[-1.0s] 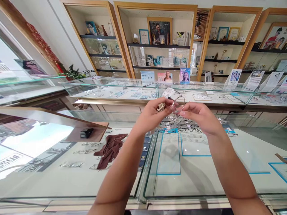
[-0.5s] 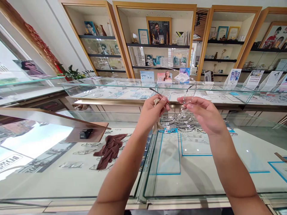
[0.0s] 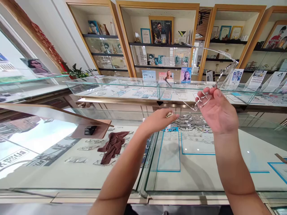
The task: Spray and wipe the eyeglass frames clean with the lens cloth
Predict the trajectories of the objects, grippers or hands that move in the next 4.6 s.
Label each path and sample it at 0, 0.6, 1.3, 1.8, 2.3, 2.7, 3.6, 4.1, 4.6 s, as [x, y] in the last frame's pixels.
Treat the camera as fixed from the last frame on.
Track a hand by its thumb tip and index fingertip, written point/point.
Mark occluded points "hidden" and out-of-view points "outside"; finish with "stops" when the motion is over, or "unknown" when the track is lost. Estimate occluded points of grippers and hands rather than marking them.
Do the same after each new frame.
thin metal-frame eyeglasses: [208, 96] [214, 90] [211, 91] [202, 96] [185, 101] [175, 107] [186, 100] stops
beige lens cloth: [170, 115] [150, 144] stops
small white spray bottle: hidden [144, 122] [144, 122] [157, 96] [156, 106] [158, 107] [157, 104] [150, 112] [151, 113]
left hand: [179, 114]/[171, 120] [162, 129]/[158, 131] [149, 124]/[146, 121] [162, 95]/[157, 96] [138, 78]/[159, 111] [156, 87]/[162, 113] [149, 86]/[160, 105] [155, 112]/[153, 112] [154, 114]/[149, 110]
right hand: [214, 88]/[208, 92] [217, 85]/[205, 91] [215, 86]/[203, 90] [209, 87]/[199, 93] [185, 100]/[185, 105] [174, 107]/[176, 111] [186, 97]/[186, 99] stops

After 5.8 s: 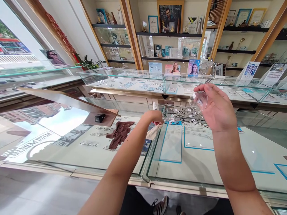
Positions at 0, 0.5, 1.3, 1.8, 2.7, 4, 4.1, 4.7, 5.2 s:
thin metal-frame eyeglasses: [203, 88] [194, 92] [189, 93] [190, 90] [192, 90] [191, 90] [191, 90] [185, 93] [188, 93]
beige lens cloth: [153, 131] hidden hidden hidden [187, 101] [184, 106] [185, 106] [178, 109] [182, 108]
left hand: [162, 126]/[160, 123] [170, 104]/[166, 107] [181, 101]/[175, 107] [183, 101]/[181, 103] [192, 104]/[180, 96] [193, 106]/[187, 106] [193, 107]/[189, 105] [188, 102]/[185, 103] [190, 101]/[187, 108]
right hand: [203, 81]/[201, 90] [197, 86]/[194, 93] [187, 90]/[186, 94] [188, 90]/[187, 94] [192, 88]/[191, 94] [191, 90]/[191, 95] [191, 90]/[191, 95] [183, 93]/[184, 99] [190, 91]/[190, 95]

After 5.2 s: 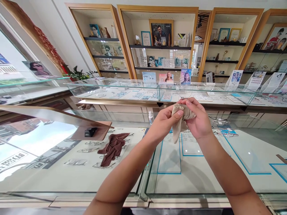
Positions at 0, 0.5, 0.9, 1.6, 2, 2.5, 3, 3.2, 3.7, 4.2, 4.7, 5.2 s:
beige lens cloth: [180, 119] [182, 116] [174, 112] [176, 111] [173, 111] [173, 111] [175, 112] [178, 116] [178, 120] [181, 123] [176, 121] [173, 112]
left hand: [185, 110]/[183, 115] [190, 115]/[188, 108] [179, 106]/[180, 105] [182, 108]/[182, 106] [179, 104]/[178, 106] [177, 104]/[176, 107] [179, 104]/[179, 107] [184, 109]/[182, 113] [188, 112]/[185, 112] [188, 116]/[188, 115] [184, 106]/[181, 115] [165, 93]/[177, 96]
right hand: [185, 100]/[185, 103] [187, 99]/[186, 103] [186, 101]/[188, 99] [189, 98]/[192, 102] [185, 102]/[188, 105] [185, 107]/[186, 112] [188, 106]/[188, 106] [186, 100]/[183, 102] [181, 102]/[179, 105] [186, 99]/[183, 104] [179, 101]/[175, 106] [186, 101]/[183, 104]

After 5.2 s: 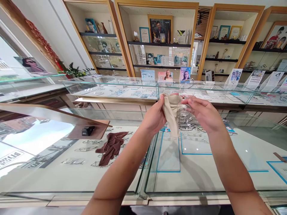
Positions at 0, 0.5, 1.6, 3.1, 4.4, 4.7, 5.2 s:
beige lens cloth: [172, 111] [175, 113] [173, 115] [182, 119] [173, 121] [175, 119] [176, 117]
left hand: [165, 92]/[177, 94] [167, 93]/[176, 97] [170, 95]/[163, 108] [176, 110]/[174, 109] [174, 103]/[169, 107] [174, 101]/[169, 105] [175, 101]/[166, 98]
right hand: [186, 100]/[183, 102] [184, 99]/[181, 101] [185, 100]/[181, 104] [185, 104]/[182, 108] [181, 102]/[178, 106] stops

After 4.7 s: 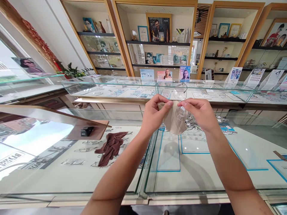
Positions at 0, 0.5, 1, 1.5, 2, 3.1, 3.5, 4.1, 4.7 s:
thin metal-frame eyeglasses: [181, 103] [181, 103] [186, 101] [184, 102] [183, 101] [180, 101] [175, 105] stops
beige lens cloth: [174, 118] [175, 117] [178, 114] [171, 114] [171, 113] [166, 117] [168, 111] [170, 110] [170, 106]
left hand: [173, 101]/[168, 105] [174, 101]/[164, 98] [174, 100]/[171, 106] [168, 95]/[163, 102] [165, 94]/[162, 101] [162, 96]/[160, 102] [161, 96]/[159, 101] [168, 97]/[169, 103] [172, 99]/[170, 100]
right hand: [179, 102]/[177, 106] [180, 101]/[177, 106] [185, 97]/[183, 102] [184, 99]/[182, 103] [183, 99]/[180, 103] [180, 100]/[178, 103] [174, 107]/[172, 112] [171, 108]/[172, 114] [170, 107]/[173, 114]

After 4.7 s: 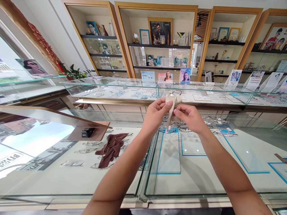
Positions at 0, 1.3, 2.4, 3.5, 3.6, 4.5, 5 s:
thin metal-frame eyeglasses: [175, 106] [177, 113] [182, 117] [181, 107] [181, 111] [175, 98] [179, 94]
beige lens cloth: [171, 107] [170, 116] [175, 121] [158, 108] [159, 112] [147, 106] [150, 104]
left hand: [173, 101]/[171, 102] [176, 101]/[171, 108] [177, 113]/[174, 113] [178, 112]/[167, 102] [185, 124]/[175, 96] [167, 102]/[154, 88] [167, 101]/[157, 86]
right hand: [171, 109]/[174, 116] [169, 120]/[171, 124] [179, 118]/[179, 123] [193, 109]/[195, 115] [192, 111]/[195, 118] [187, 106]/[193, 92] [190, 102]/[198, 91]

